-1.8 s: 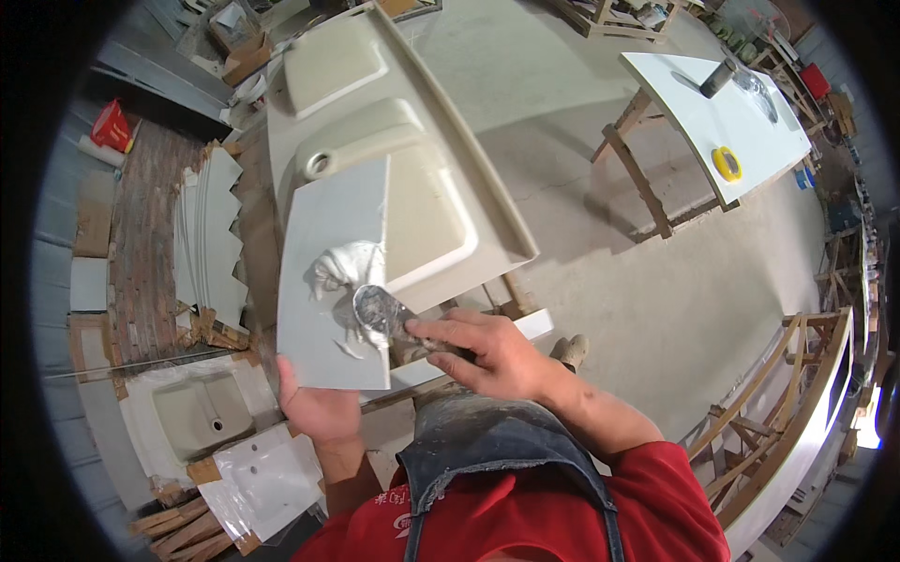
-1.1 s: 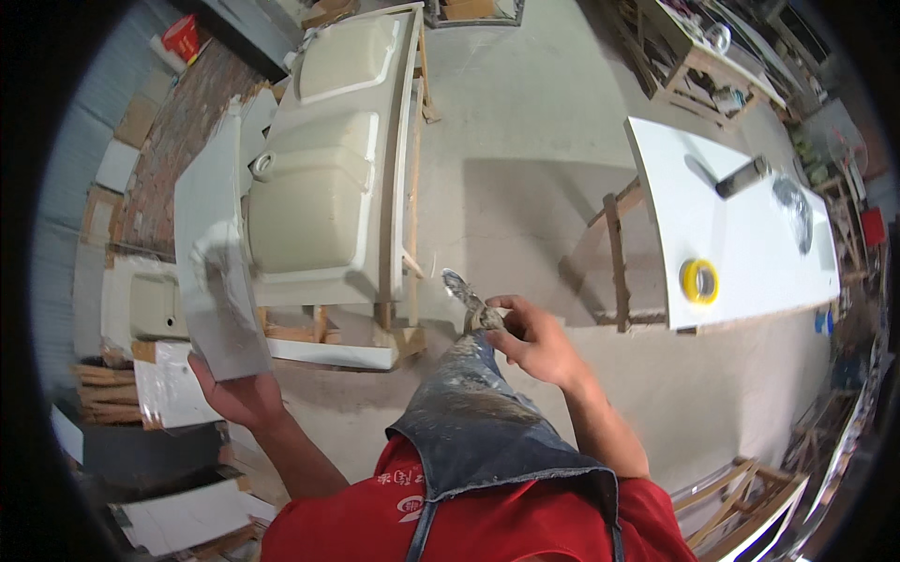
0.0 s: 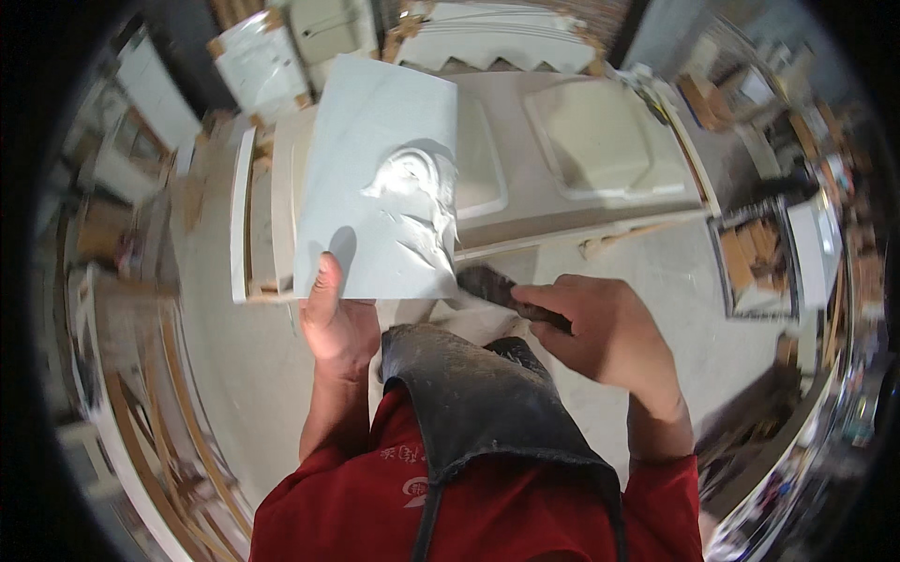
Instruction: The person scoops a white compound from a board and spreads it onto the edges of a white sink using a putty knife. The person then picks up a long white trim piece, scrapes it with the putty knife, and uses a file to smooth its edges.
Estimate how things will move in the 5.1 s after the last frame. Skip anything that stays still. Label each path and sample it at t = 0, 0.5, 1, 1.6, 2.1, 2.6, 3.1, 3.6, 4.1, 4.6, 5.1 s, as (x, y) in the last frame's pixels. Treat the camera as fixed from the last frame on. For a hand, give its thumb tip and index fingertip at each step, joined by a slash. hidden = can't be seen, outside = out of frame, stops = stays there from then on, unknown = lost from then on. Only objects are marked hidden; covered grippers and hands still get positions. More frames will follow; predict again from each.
white rectangular board with compound: (380, 183) (289, 347) (331, 360) (345, 366) (348, 363) (349, 354) (344, 356) (341, 359) (393, 310) (410, 302) (366, 366)
dark round-tipped putty knife: (509, 295) (491, 230) (459, 224) (458, 218) (448, 223) (450, 218) (472, 219) (486, 223) (528, 238) (531, 251) (454, 222)
left hand: (311, 253)/(338, 218) (302, 453)/(296, 414) (341, 452)/(334, 422) (365, 463)/(353, 430) (370, 458)/(356, 426) (367, 453)/(353, 418) (360, 454)/(348, 422) (355, 460)/(342, 426) (399, 402)/(389, 369) (427, 401)/(412, 365) (404, 466)/(384, 435)
right hand: (546, 332)/(527, 294) (517, 237)/(495, 223) (484, 233)/(465, 223) (483, 227)/(469, 219) (474, 231)/(462, 227) (475, 230)/(472, 228) (497, 229)/(489, 226) (514, 234)/(501, 224) (569, 240)/(534, 230) (567, 238)/(535, 236) (481, 231)/(463, 220)

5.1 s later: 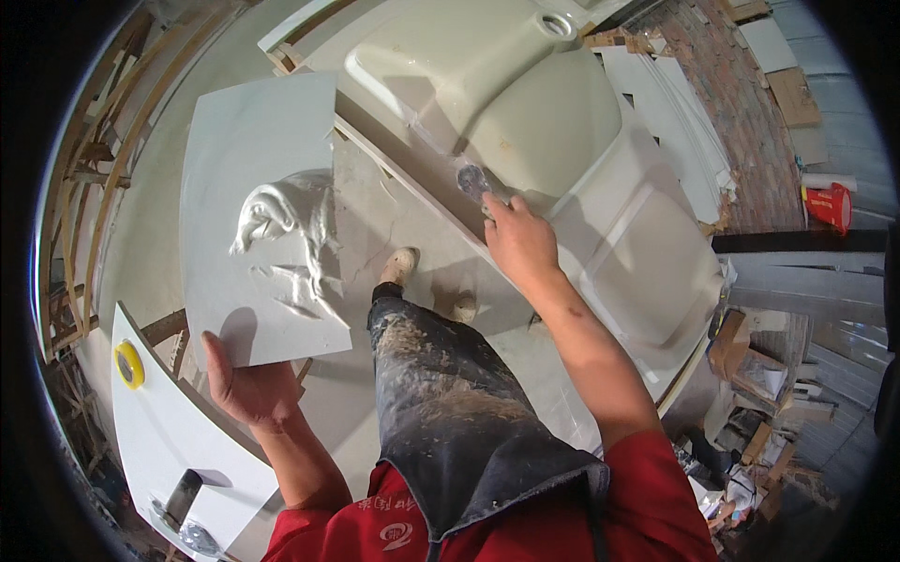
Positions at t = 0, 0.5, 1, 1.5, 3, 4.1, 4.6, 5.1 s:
white rectangular board with compound: (264, 219) (267, 219) (269, 217) (271, 218) (267, 208) (266, 208) (296, 212) (438, 179)
dark round-tipped putty knife: (482, 191) (478, 180) (479, 183) (465, 180) (495, 230) (515, 229) (563, 194) (547, 292)
left hand: (201, 343)/(213, 297) (199, 328)/(216, 285) (196, 329)/(211, 284) (199, 330)/(215, 286) (188, 317)/(209, 274) (186, 323)/(204, 277) (209, 313)/(238, 274) (296, 258)/(356, 209)
right hand: (492, 224)/(490, 198) (489, 214)/(487, 198) (486, 215)/(486, 206) (476, 216)/(474, 202) (504, 263)/(501, 246) (546, 252)/(526, 231) (573, 232)/(571, 196) (549, 337)/(558, 293)

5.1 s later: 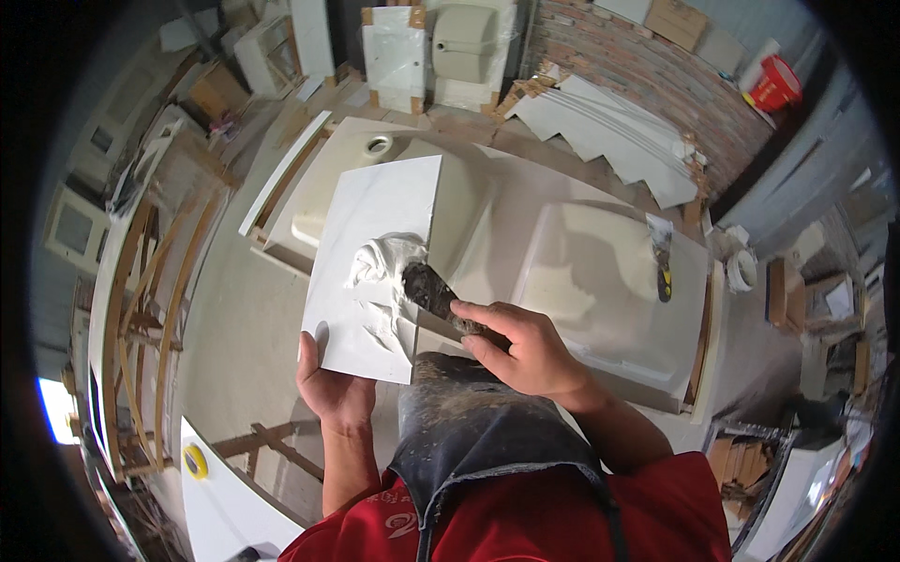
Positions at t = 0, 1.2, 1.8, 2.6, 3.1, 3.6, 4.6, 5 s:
white rectangular board with compound: (371, 267) (443, 178) (434, 176) (475, 194) (470, 182) (458, 180) stops
dark round-tipped putty knife: (450, 305) (556, 383) (544, 371) (491, 292) (552, 382) (562, 363) (564, 366) (551, 365)
left hand: (300, 332)/(331, 300) (363, 158)/(389, 164) (359, 163)/(378, 163) (387, 170)/(425, 176) (381, 153)/(413, 162) (377, 151)/(407, 159) (378, 153)/(401, 158) (381, 168)/(390, 160)
right hand: (471, 338)/(459, 303) (560, 384)/(559, 379) (561, 365)/(565, 365) (486, 332)/(503, 295) (556, 381)/(556, 375) (564, 359)/(561, 357) (564, 360)/(567, 358) (553, 361)/(553, 358)

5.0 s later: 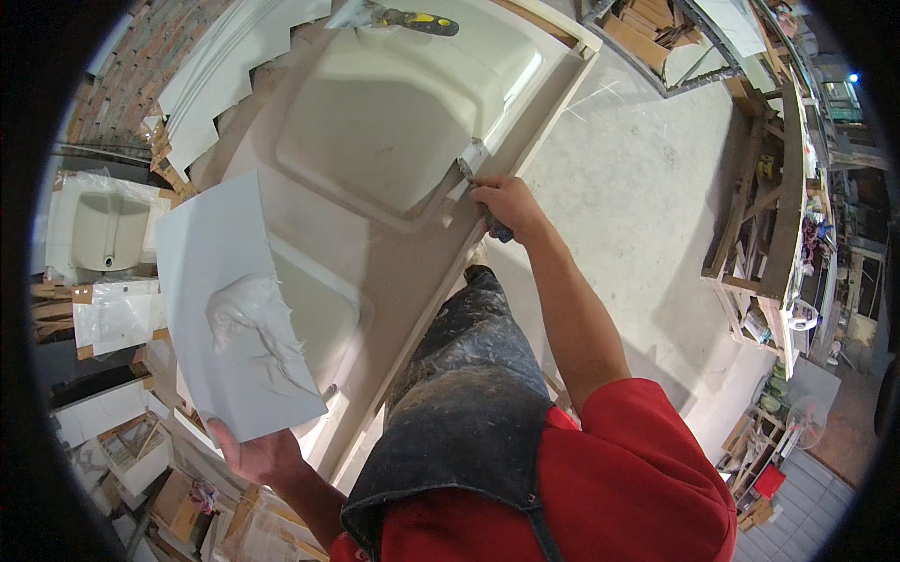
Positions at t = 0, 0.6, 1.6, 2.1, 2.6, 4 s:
dark round-tipped putty knife: (478, 195) (482, 211) (491, 177) (472, 217) (484, 265) (489, 184)
left hand: (228, 411)/(217, 389) (215, 424)/(209, 391) (203, 431)/(207, 389) (212, 427)/(206, 392) (213, 428)/(215, 386) (205, 421)/(205, 376)
right hand: (474, 193)/(469, 189) (481, 199)/(473, 193) (485, 177)/(480, 172) (467, 215)/(462, 204) (466, 247)/(457, 228) (487, 181)/(482, 175)

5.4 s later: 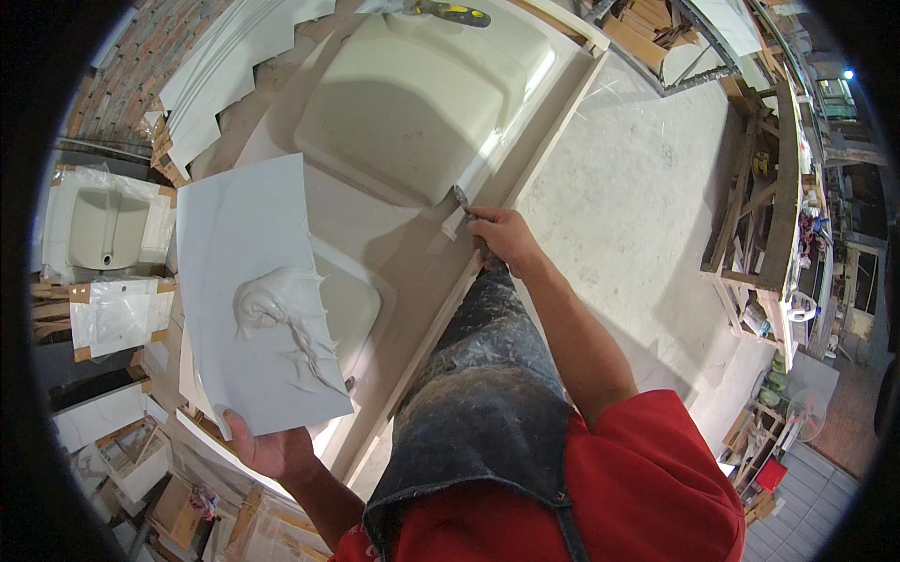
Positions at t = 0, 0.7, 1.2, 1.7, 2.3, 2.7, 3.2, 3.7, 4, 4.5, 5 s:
white rectangular board with compound: (257, 296) (251, 303) (239, 322) (235, 335) (263, 257) (272, 270) (507, 300) (554, 337) (549, 331) (562, 312) (575, 265)
dark round-tipped putty knife: (471, 218) (452, 244) (411, 237) (351, 266) (409, 296) (569, 115) (523, 97) (517, 98) (514, 100) (529, 85) (528, 92)
left hand: (227, 419)/(227, 370) (228, 421)/(228, 382) (223, 441)/(222, 395) (228, 444)/(226, 405) (245, 383)/(251, 331) (357, 421)/(317, 359) (597, 404)/(566, 364) (637, 405)/(613, 378) (642, 395)/(607, 377) (658, 370)/(616, 362) (659, 340)/(622, 318)
right hand: (472, 225)/(465, 215) (446, 243)/(441, 242) (405, 227)/(415, 225) (358, 274)/(335, 246) (466, 316)/(422, 293) (594, 132)/(574, 119) (546, 98)/(529, 97) (537, 97)/(518, 97) (540, 98)/(521, 99) (552, 84)/(539, 84) (554, 89)/(535, 89)

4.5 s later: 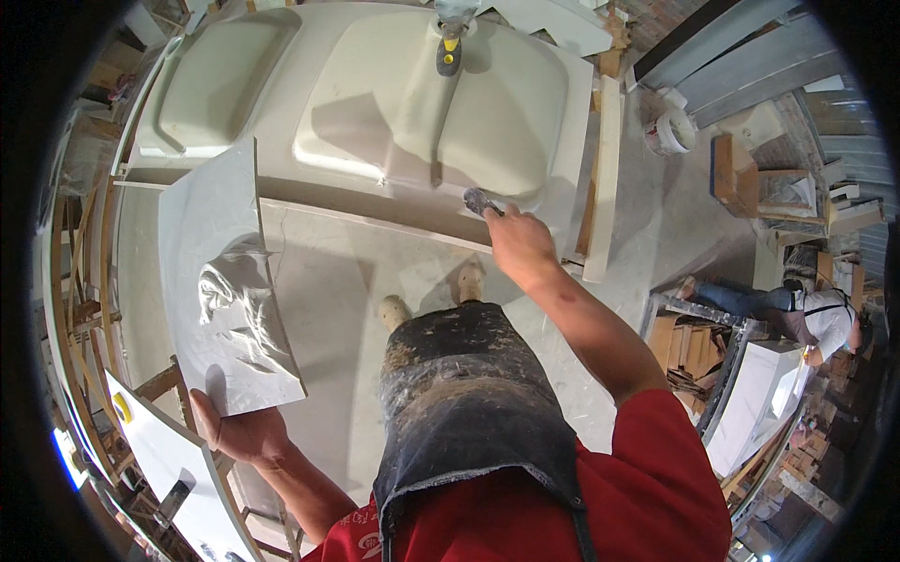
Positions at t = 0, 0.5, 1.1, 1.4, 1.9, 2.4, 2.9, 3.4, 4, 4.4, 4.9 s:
white rectangular board with compound: (224, 281) (252, 273) (249, 285) (249, 282) (303, 256) (337, 225) (291, 226) (305, 230) (317, 203) (293, 213) (165, 163)
dark round-tipped putty knife: (488, 208) (475, 206) (478, 202) (499, 209) (521, 251) (462, 259) (518, 246) (440, 169) (499, 53) (451, 137) (588, 216)
left hand: (192, 395)/(197, 353) (208, 383)/(221, 339) (212, 394)/(221, 352) (211, 393)/(219, 351) (242, 362)/(266, 317) (262, 339)/(291, 278) (232, 353)/(255, 290) (235, 361)/(261, 297) (227, 345)/(262, 276) (218, 343)/(244, 296) (139, 339)/(142, 285)
right hand: (502, 231)/(497, 220) (492, 231)/(484, 214) (491, 226)/(488, 218) (514, 232)/(509, 221) (542, 291)/(526, 255) (490, 299)/(470, 250) (531, 283)/(529, 225) (480, 231)/(456, 182) (528, 139)/(532, 64) (484, 205)/(463, 142) (576, 226)/(590, 227)

